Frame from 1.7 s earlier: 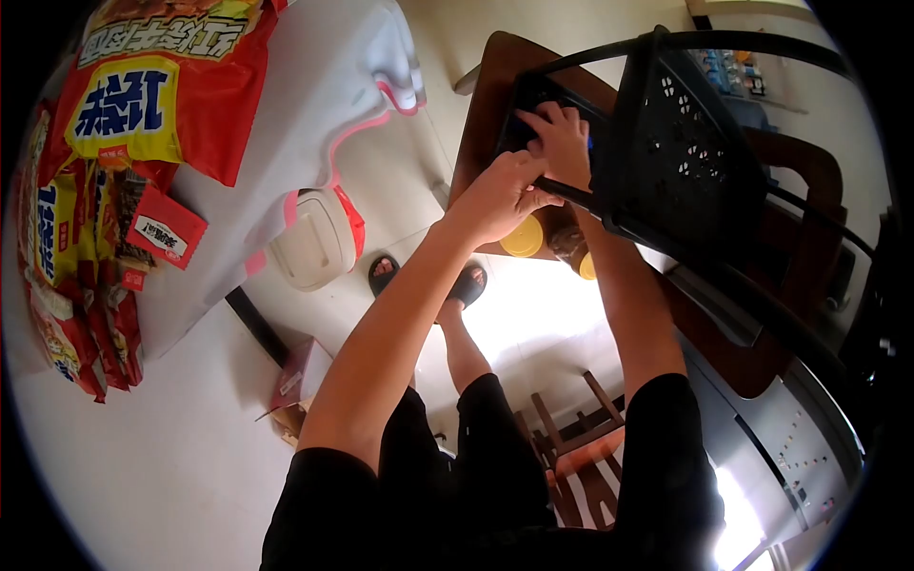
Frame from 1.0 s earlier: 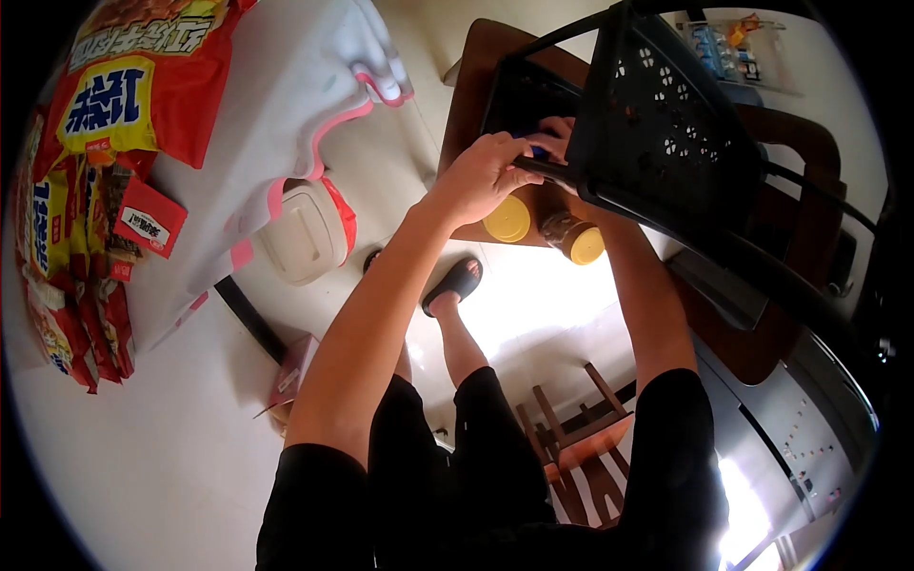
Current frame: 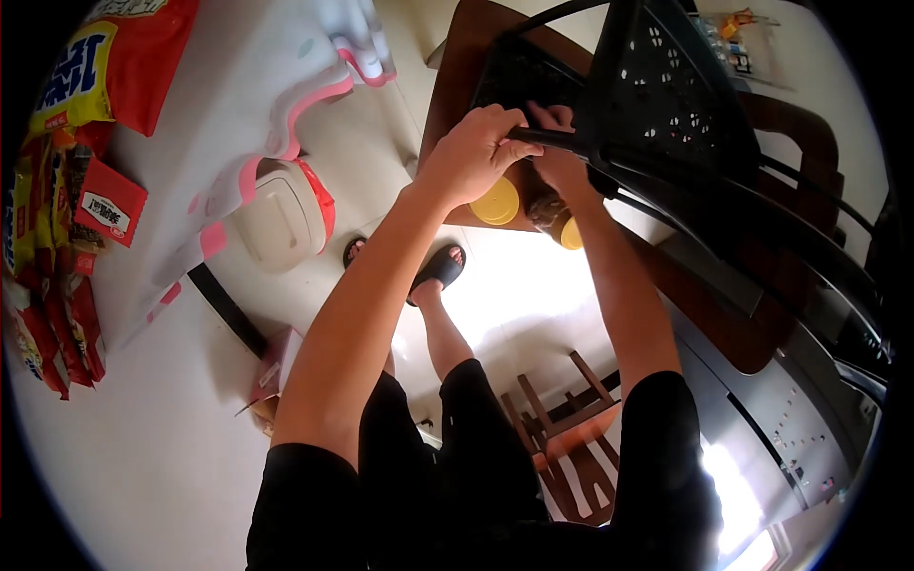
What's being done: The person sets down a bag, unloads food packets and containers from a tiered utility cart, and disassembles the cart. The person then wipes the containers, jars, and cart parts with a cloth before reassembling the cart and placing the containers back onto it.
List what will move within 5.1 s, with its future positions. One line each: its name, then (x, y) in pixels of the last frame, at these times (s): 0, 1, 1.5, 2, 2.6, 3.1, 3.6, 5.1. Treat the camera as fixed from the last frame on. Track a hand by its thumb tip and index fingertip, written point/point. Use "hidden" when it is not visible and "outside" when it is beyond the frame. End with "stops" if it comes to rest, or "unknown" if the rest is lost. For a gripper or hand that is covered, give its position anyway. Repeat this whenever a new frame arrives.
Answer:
blue cleaning cloth: hidden hidden hidden (523, 81) hidden hidden (575, 216) (501, 201)
clear jar with yellow lid: (494, 200) (494, 200) (494, 200) (494, 200) (494, 200) (494, 200) (494, 200) (574, 505)
left hand: (528, 144)/(519, 134) (529, 139)/(524, 130) (533, 138)/(524, 131) (532, 141)/(525, 133) (534, 139)/(526, 134) (535, 138)/(524, 136) (510, 174)/(492, 109) (563, 509)/(596, 517)
right hand: (539, 130)/(542, 102) (531, 132)/(530, 113) (574, 150)/(581, 131) (523, 74)/(530, 52) (544, 156)/(534, 143) (594, 161)/(590, 153) (591, 244)/(585, 229) unknown

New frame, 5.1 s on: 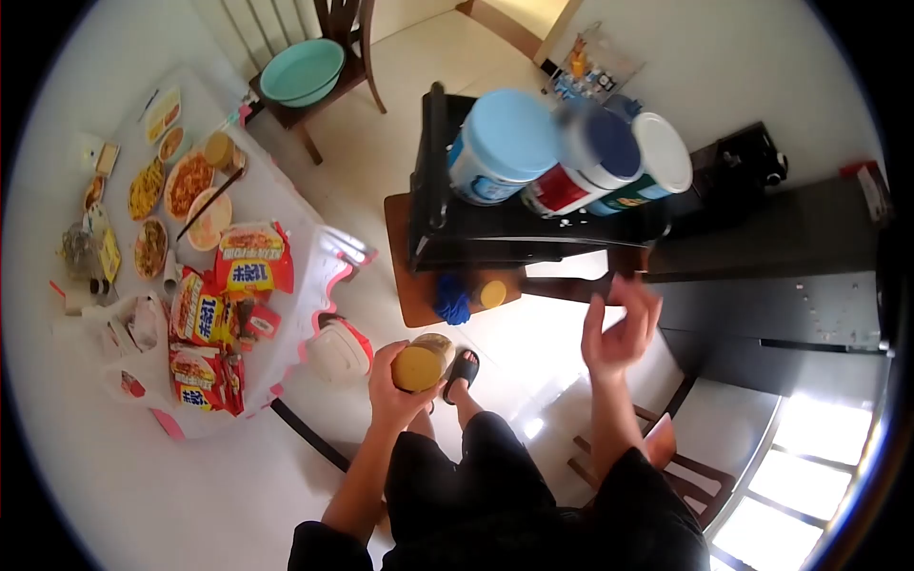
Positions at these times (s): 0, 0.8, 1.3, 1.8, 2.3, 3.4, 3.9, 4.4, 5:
clear jar with yellow lid: (423, 363) (645, 251) (702, 204) (660, 200) (660, 200) hidden hidden hidden hidden
green can with white lid: (643, 166) (708, 169) (714, 321) (663, 358) (641, 356) (458, 275) (431, 232) (425, 225) (424, 225)
white and red canister with navy lid: (583, 161) (583, 161) (599, 160) (620, 159) (646, 158) (406, 367) (399, 365) (407, 354) (453, 287)
left hand: (437, 380)/(405, 344) (631, 297)/(635, 168) (692, 230)/(709, 163) (651, 217)/(662, 141) (666, 210)/(724, 119) (413, 383)/(375, 362) (406, 379)/(371, 360) (414, 369)/(380, 346) (453, 301)/(418, 271)
right hand: (598, 297)/(612, 282) (695, 191)/(753, 145) (711, 358)/(757, 307) (658, 392)/(706, 331) (637, 387)/(691, 322) (448, 291)/(488, 269) (428, 242)/(450, 215) (420, 243)/(430, 219) (441, 302)/(452, 267)

